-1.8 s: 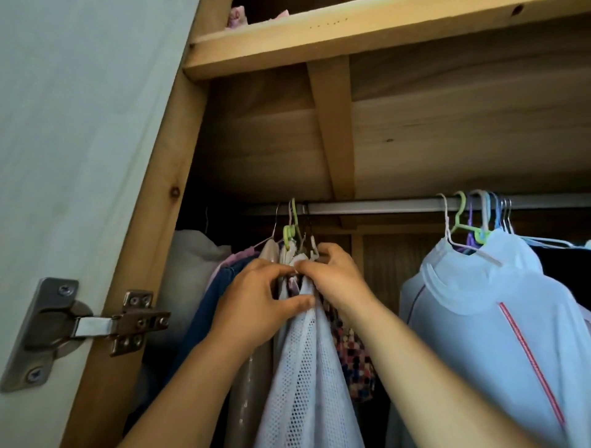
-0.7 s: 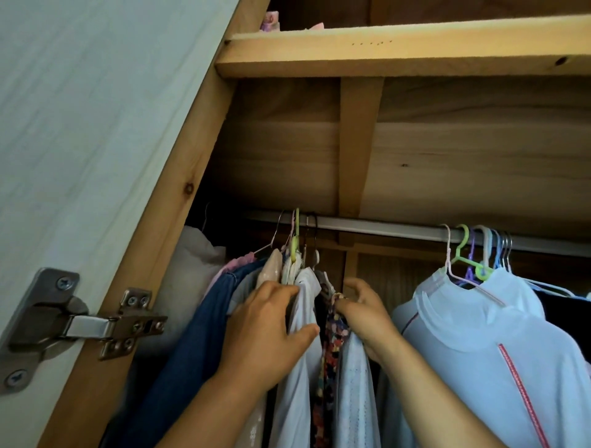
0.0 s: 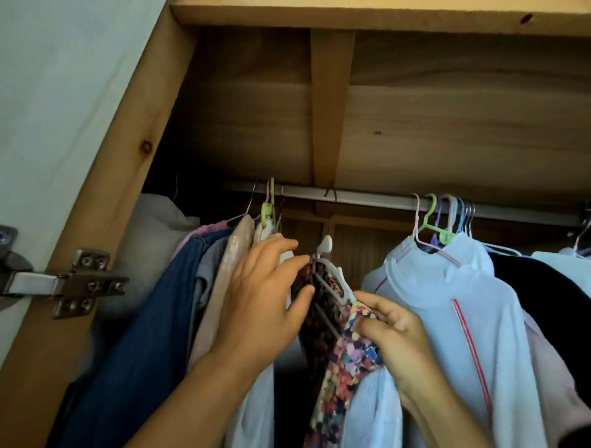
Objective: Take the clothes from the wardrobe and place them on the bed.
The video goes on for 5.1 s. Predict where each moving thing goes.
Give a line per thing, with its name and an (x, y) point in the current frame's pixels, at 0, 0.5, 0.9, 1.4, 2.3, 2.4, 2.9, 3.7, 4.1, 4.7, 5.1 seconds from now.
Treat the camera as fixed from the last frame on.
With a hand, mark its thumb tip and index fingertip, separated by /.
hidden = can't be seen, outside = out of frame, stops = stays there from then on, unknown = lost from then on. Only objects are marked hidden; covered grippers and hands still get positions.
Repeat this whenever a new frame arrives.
multicolored patterned garment with pale mesh jacket on white hanger: (346, 383) outside hidden hidden hidden hidden hidden hidden hidden hidden hidden
left hand: (313, 286)/(308, 260) (369, 390)/(358, 356) unknown
right hand: (355, 327)/(342, 298) outside unknown

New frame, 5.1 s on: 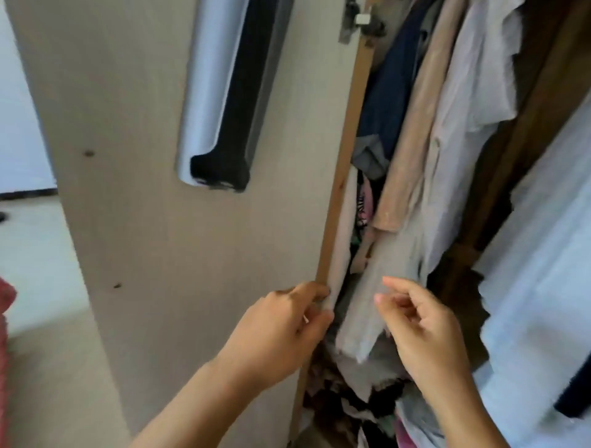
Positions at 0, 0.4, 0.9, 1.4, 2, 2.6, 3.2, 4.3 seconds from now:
white shirt with black garment on wire hanger: (464, 125) (464, 125) (464, 125) (476, 109) (510, 105) (542, 89) (584, 185) (277, 423)
left hand: (334, 304)/(336, 283) (423, 156)/(426, 140) (459, 35)/(461, 13) (467, 7)/outside (492, 8)/outside outside (566, 42)/(549, 8) (183, 353)/(164, 350)
right hand: (376, 291)/(376, 278) (448, 156)/(459, 140) (484, 14)/(500, 2) outside outside outside outside (338, 321)/(344, 316)

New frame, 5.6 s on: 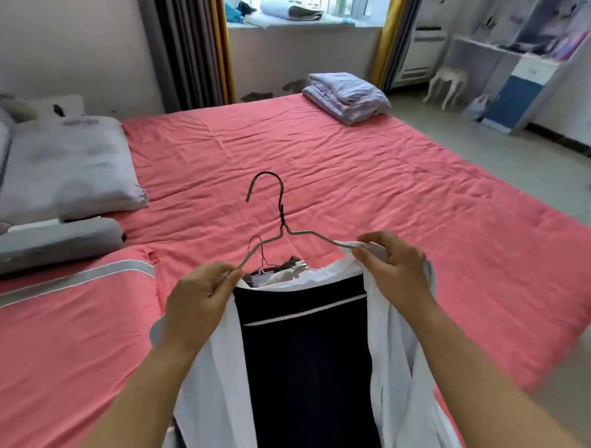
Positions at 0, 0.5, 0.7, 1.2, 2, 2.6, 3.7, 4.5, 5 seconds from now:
white shirt with black garment on wire hanger: (309, 365) (283, 365) (292, 376) (292, 376) (292, 376) hidden hidden hidden hidden
left hand: (241, 271)/(241, 274) (224, 281)/(222, 277) (234, 276)/(230, 268) (353, 298)/(349, 278) unknown
right hand: (351, 245)/(357, 244) (300, 271)/(302, 254) (298, 277)/(301, 258) (397, 319)/(403, 293) unknown

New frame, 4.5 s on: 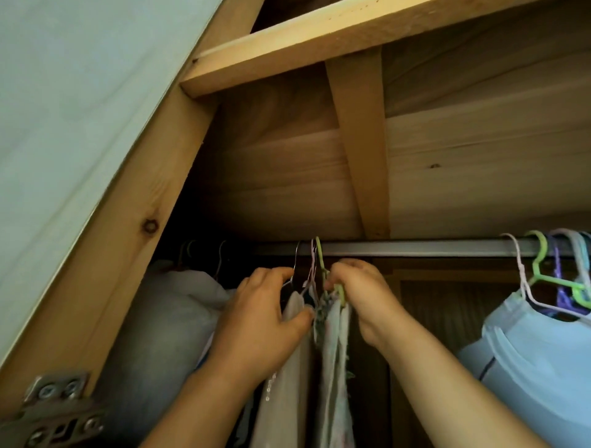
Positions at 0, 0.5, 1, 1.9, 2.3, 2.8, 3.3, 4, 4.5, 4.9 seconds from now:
pale floral dress on green hanger: (334, 379) (320, 379) (329, 366) (337, 339) (331, 346) (333, 334) (369, 363) outside hidden hidden
left hand: (312, 301)/(295, 255) (318, 299)/(305, 263) (319, 249)/(318, 242) (328, 248)/(318, 234) (331, 240)/(320, 233) (327, 233)/(316, 226) (362, 243)/(347, 221) (516, 443)/(469, 391) unknown
right hand: (326, 279)/(323, 272) (321, 275)/(308, 268) (330, 266)/(325, 253) (329, 263)/(324, 248) (318, 242)/(314, 258) (326, 235)/(311, 259) (374, 286)/(362, 284) outside unknown

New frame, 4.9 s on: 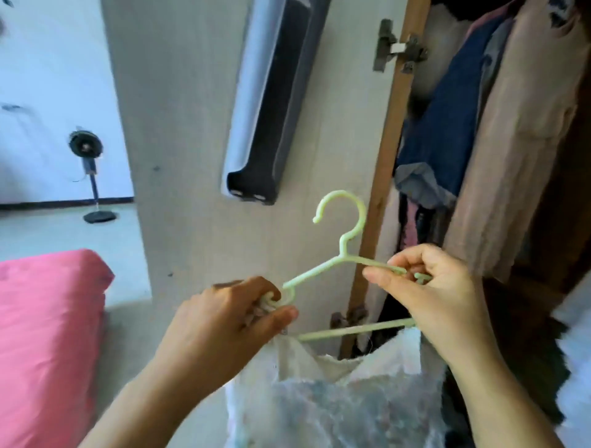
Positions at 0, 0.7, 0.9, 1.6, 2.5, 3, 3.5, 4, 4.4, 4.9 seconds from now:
pale floral dress on green hanger: (337, 406) outside outside outside outside stops
left hand: (292, 320)/(278, 295) outside unknown
right hand: (364, 272)/(389, 272) outside outside outside outside outside (271, 395)/(272, 378) (478, 191)/(495, 168) (548, 45)/(574, 19) outside

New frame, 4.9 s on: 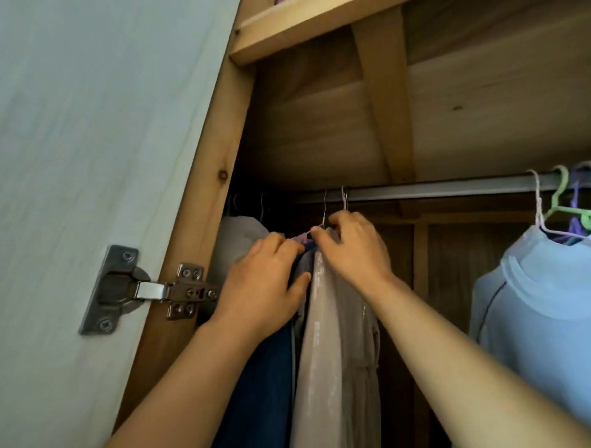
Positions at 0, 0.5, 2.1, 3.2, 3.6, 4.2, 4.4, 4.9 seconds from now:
beige dress on pink wire hanger: (337, 346) (341, 335) hidden hidden hidden hidden hidden hidden
left hand: (312, 263)/(309, 232) (332, 267)/(322, 228) outside unknown
right hand: (313, 224)/(327, 212) (327, 233)/(333, 218) unknown

